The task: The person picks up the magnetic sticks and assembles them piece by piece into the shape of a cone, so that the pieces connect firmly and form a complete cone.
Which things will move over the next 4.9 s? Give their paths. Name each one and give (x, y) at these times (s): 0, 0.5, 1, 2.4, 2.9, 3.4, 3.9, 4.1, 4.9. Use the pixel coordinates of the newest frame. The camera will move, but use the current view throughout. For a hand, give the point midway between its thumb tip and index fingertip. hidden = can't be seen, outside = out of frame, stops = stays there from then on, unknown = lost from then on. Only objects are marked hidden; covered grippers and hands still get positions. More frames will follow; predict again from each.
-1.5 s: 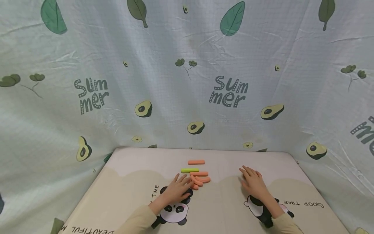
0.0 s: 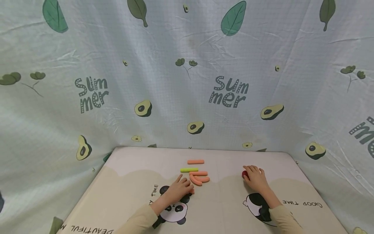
curved orange magnetic stick: (192, 191) (193, 191) (196, 191) (197, 193) (199, 194) (200, 195) (202, 196) (203, 196) (205, 195)
red magnetic ball: (245, 174) (245, 174) (244, 174) (239, 174) (233, 178) (228, 182) (223, 186) (220, 186) (215, 190)
left hand: (188, 189) (189, 191) (192, 193) (193, 194) (195, 195) (196, 196) (198, 196) (198, 196) (201, 194)
right hand: (242, 171) (241, 173) (241, 174) (235, 174) (230, 178) (224, 182) (219, 186) (216, 187) (211, 190)

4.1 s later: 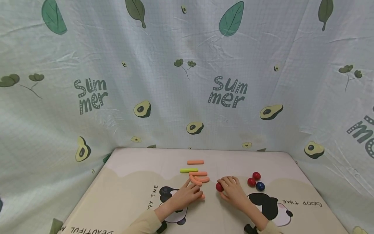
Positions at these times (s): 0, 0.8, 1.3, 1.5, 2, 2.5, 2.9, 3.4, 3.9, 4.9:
red magnetic ball: (220, 187) (215, 190) (213, 191) (212, 191) (211, 194) (211, 196) (209, 197) stops
left hand: (198, 196) (201, 194) (201, 194) (201, 194) (200, 195) (199, 197) (199, 198) (199, 198) (198, 199) (205, 200)
right hand: (216, 187) (211, 190) (209, 191) (208, 192) (207, 195) (207, 198) (207, 199) (207, 199) (208, 200) (211, 187)

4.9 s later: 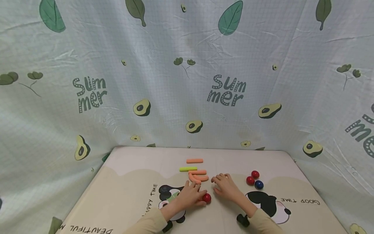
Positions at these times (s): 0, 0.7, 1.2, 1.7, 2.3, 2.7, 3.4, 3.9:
right hand: (210, 186) (207, 178) (204, 178) stops

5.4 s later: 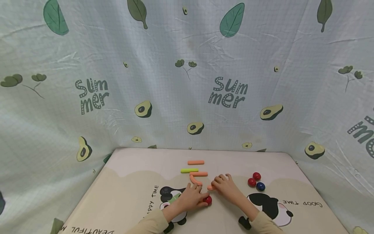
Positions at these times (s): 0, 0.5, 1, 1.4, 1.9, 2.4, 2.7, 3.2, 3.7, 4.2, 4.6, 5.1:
red magnetic ball: (208, 201) (208, 201) (207, 201) (207, 201) (207, 201) (207, 202) (206, 201) (208, 203) hidden hidden hidden (198, 202)
curved orange magnetic stick: (211, 188) (212, 190) (214, 193) (216, 195) (214, 197) (214, 198) (214, 199) (214, 201) (215, 201) (217, 205) (215, 208) (210, 211)
left hand: (206, 200) (206, 200) (205, 200) (205, 201) (205, 201) (205, 201) (203, 201) (206, 204) (206, 205) (206, 206) (203, 208) (200, 208)
right hand: (211, 188) (213, 190) (215, 191) (217, 192) (216, 194) (215, 195) (213, 196) (214, 198) (216, 196) (222, 192) (227, 188) (238, 183)

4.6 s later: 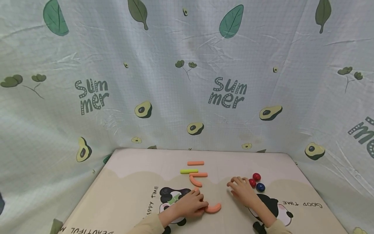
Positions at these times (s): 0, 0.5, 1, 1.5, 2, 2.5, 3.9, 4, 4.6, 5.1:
curved orange magnetic stick: (214, 209) (210, 212) (208, 212) (208, 212) (207, 212) (208, 213) stops
red magnetic ball: (252, 183) (251, 183) (250, 183) (249, 183) (249, 183) (249, 183) (242, 183) (241, 184) (231, 186) (223, 189)
left hand: (203, 208) (200, 209) (197, 206) (196, 205) (194, 205) (194, 205) (196, 204) stops
right hand: (227, 189) (238, 183) (245, 181) (247, 182) (247, 182) (247, 182) (239, 183) (237, 184) (227, 187) (219, 189)

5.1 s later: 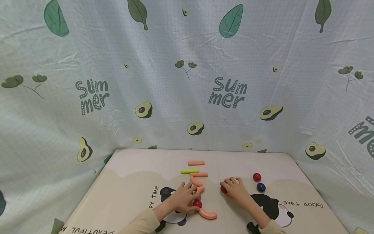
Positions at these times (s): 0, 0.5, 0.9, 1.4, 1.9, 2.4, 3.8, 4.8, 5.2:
red magnetic ball: (224, 189) (217, 189) (214, 189) (213, 187) (211, 187) (212, 188) (213, 190) hidden hidden
right hand: (220, 189) (213, 189) (211, 189) (209, 188) (207, 187) (208, 189) (209, 185) (197, 179) (194, 179)

